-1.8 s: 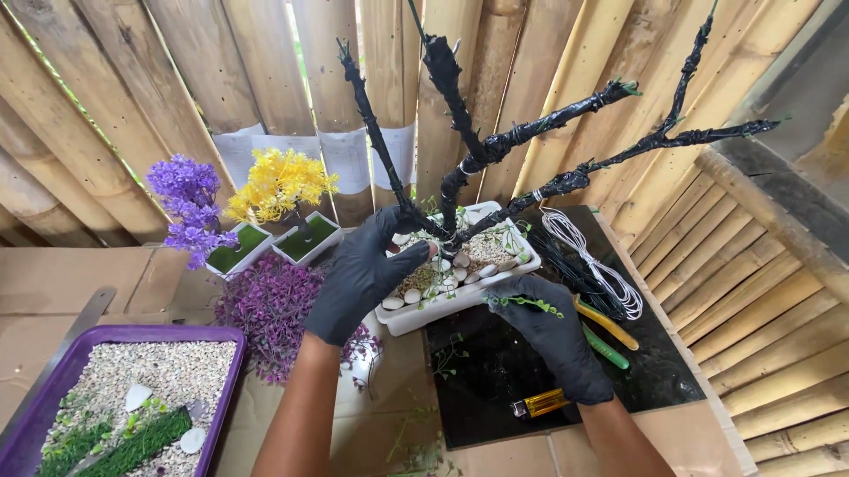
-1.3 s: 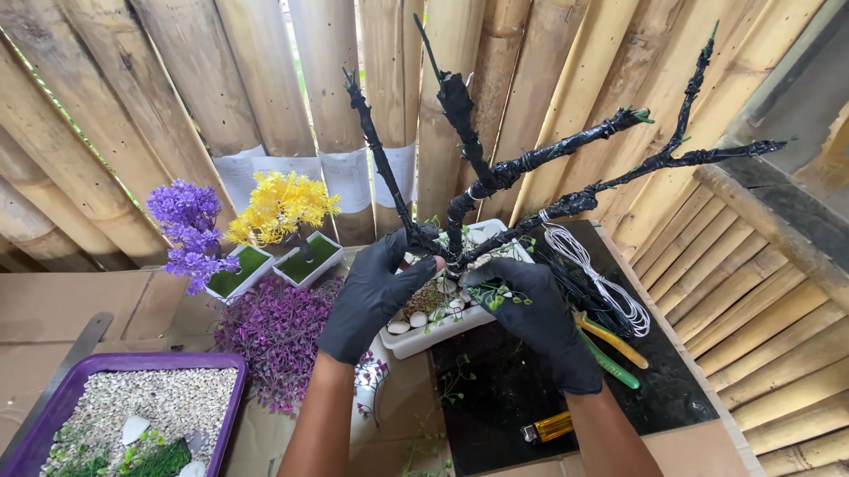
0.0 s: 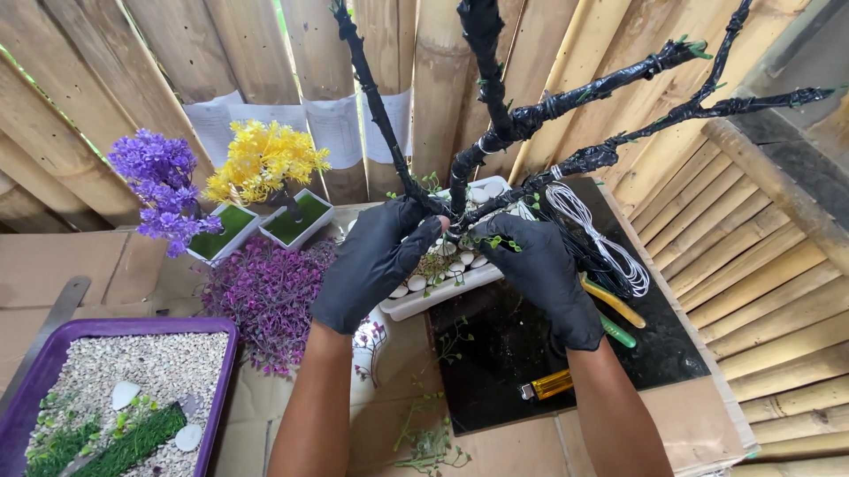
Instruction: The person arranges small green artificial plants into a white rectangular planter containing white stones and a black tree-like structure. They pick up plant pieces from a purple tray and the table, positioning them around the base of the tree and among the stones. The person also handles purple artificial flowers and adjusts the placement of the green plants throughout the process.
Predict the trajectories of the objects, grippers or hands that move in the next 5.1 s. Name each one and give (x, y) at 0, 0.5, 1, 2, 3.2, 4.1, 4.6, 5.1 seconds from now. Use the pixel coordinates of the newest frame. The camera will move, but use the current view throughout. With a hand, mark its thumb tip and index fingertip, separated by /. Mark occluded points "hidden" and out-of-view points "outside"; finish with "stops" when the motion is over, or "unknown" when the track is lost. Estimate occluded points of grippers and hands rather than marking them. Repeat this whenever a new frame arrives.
left hand: (445, 222)/(449, 205) (441, 225)/(450, 216) (435, 231)/(442, 233) (435, 231)/(434, 243) (432, 232)/(439, 234) (437, 236)/(442, 228) stops

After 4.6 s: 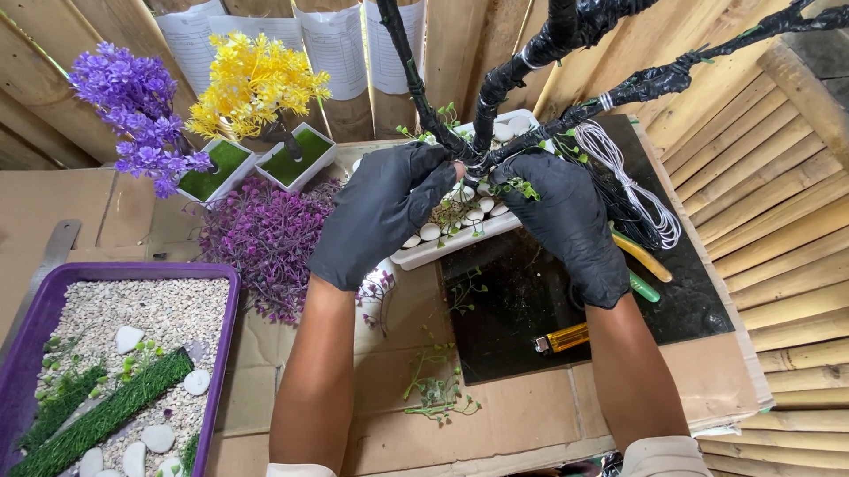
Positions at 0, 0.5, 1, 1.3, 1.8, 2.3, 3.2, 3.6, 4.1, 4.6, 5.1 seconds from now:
left hand: (461, 178)/(468, 169) (463, 183)/(469, 171) (469, 180)/(465, 155) (469, 178)/(471, 166) (471, 171)/(426, 201) (476, 172)/(439, 203) (468, 176)/(464, 180) (466, 174)/(458, 194) (462, 174)/(463, 187) (463, 175)/(466, 184) (463, 178)/(462, 169)

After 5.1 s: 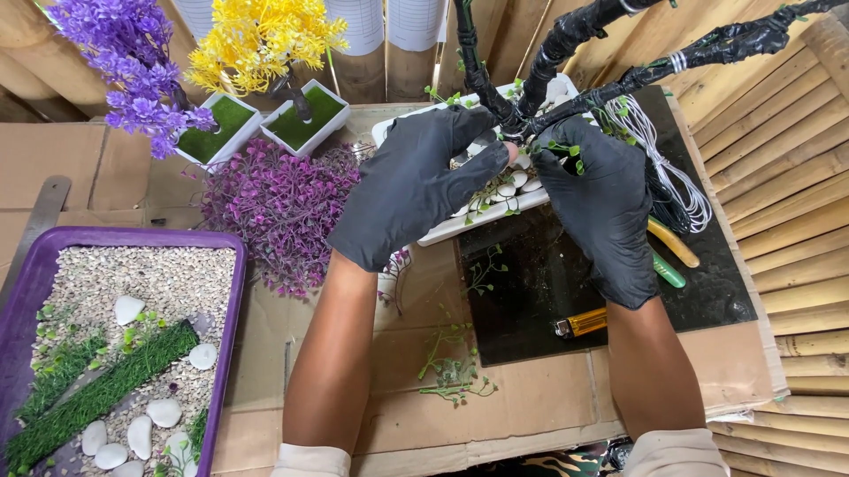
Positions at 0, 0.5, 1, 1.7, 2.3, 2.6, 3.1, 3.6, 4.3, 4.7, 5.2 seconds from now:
green artificial leafy sprig: (564, 152) (571, 173) (573, 186) (551, 176) (550, 168) (550, 169) (550, 167) stops
left hand: (512, 146)/(503, 136) (481, 158)/(452, 177) (503, 178)/(493, 187) (513, 179)/(495, 187) (500, 138)/(473, 156) (499, 136)/(474, 159) (503, 129)/(470, 166) (499, 139)/(475, 167) (505, 146)/(484, 158) (503, 145)/(473, 169) (507, 146)/(489, 159)
right hand: (542, 147)/(542, 142) (545, 168)/(529, 156) (547, 236)/(545, 152) (559, 173)/(561, 166) (526, 159)/(548, 160) (530, 162)/(544, 160) (526, 158)/(535, 159) (531, 157)/(528, 155) (525, 149)/(526, 154) (522, 148)/(523, 149) (516, 147)/(525, 157)

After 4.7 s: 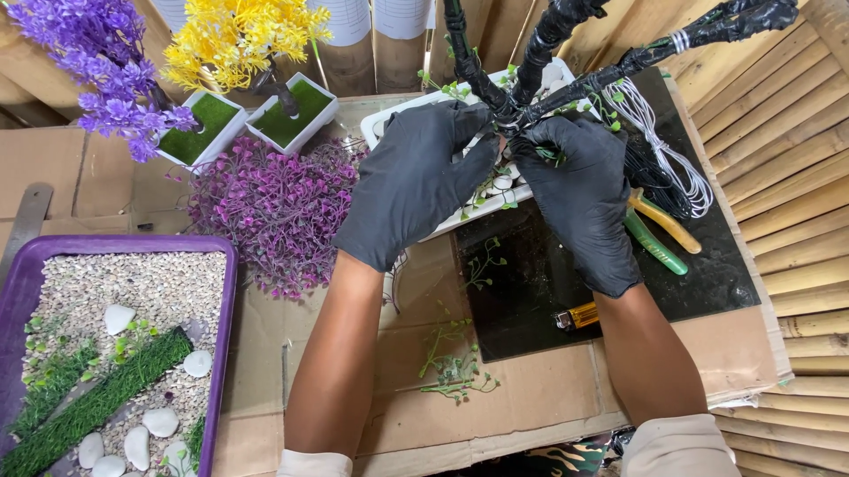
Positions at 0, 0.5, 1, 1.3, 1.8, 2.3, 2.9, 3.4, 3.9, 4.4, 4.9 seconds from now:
left hand: (498, 138)/(468, 164) (502, 139)/(485, 152) (506, 142)/(480, 158) (502, 140)/(475, 166) (507, 140)/(482, 167) (506, 142)/(473, 159) (506, 142)/(492, 162) (513, 145)/(493, 143) (512, 140)/(486, 170) (500, 134)/(478, 167) (511, 143)/(470, 145)
right hand: (518, 138)/(519, 139) (512, 137)/(521, 148) (504, 142)/(517, 137) (519, 139)/(529, 137) (508, 137)/(521, 145) (508, 139)/(517, 145) (513, 145)/(522, 141) (512, 139)/(522, 148) (517, 149)/(523, 133) (609, 177)/(596, 147) (442, 299)/(428, 297)

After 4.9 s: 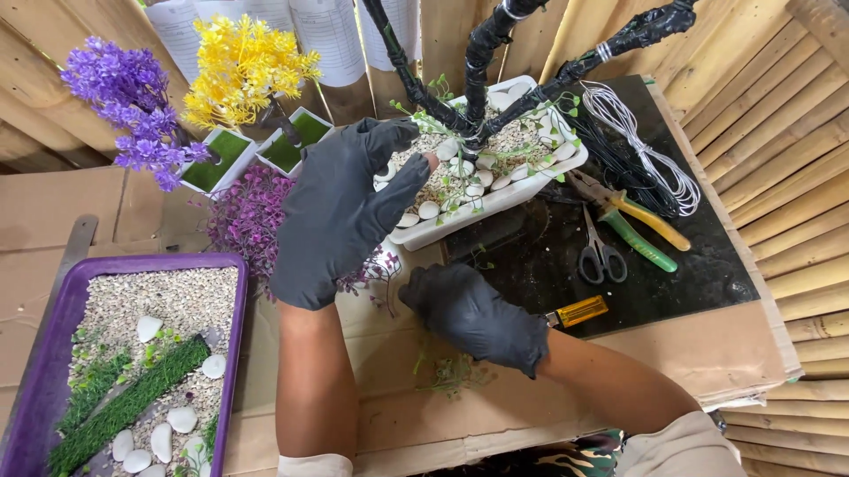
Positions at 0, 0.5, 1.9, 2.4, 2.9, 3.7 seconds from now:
white planter with black tree: (471, 150) (471, 150) (471, 150) (471, 150) (485, 148) (494, 140)
green artificial sprig with long stem: (427, 344) (433, 278) (590, 130) (586, 135) (582, 118) (518, 171)
left hand: (435, 154)/(418, 160) (451, 192)/(432, 217) (472, 162)/(449, 155) (480, 148)/(429, 51) (491, 138)/(474, 100) (500, 167)/(477, 191)
right hand: (432, 304)/(418, 303) (453, 278)/(452, 274) (560, 137)/(576, 137) (553, 133)/(560, 128) (560, 129)/(561, 116) (506, 179)/(510, 169)

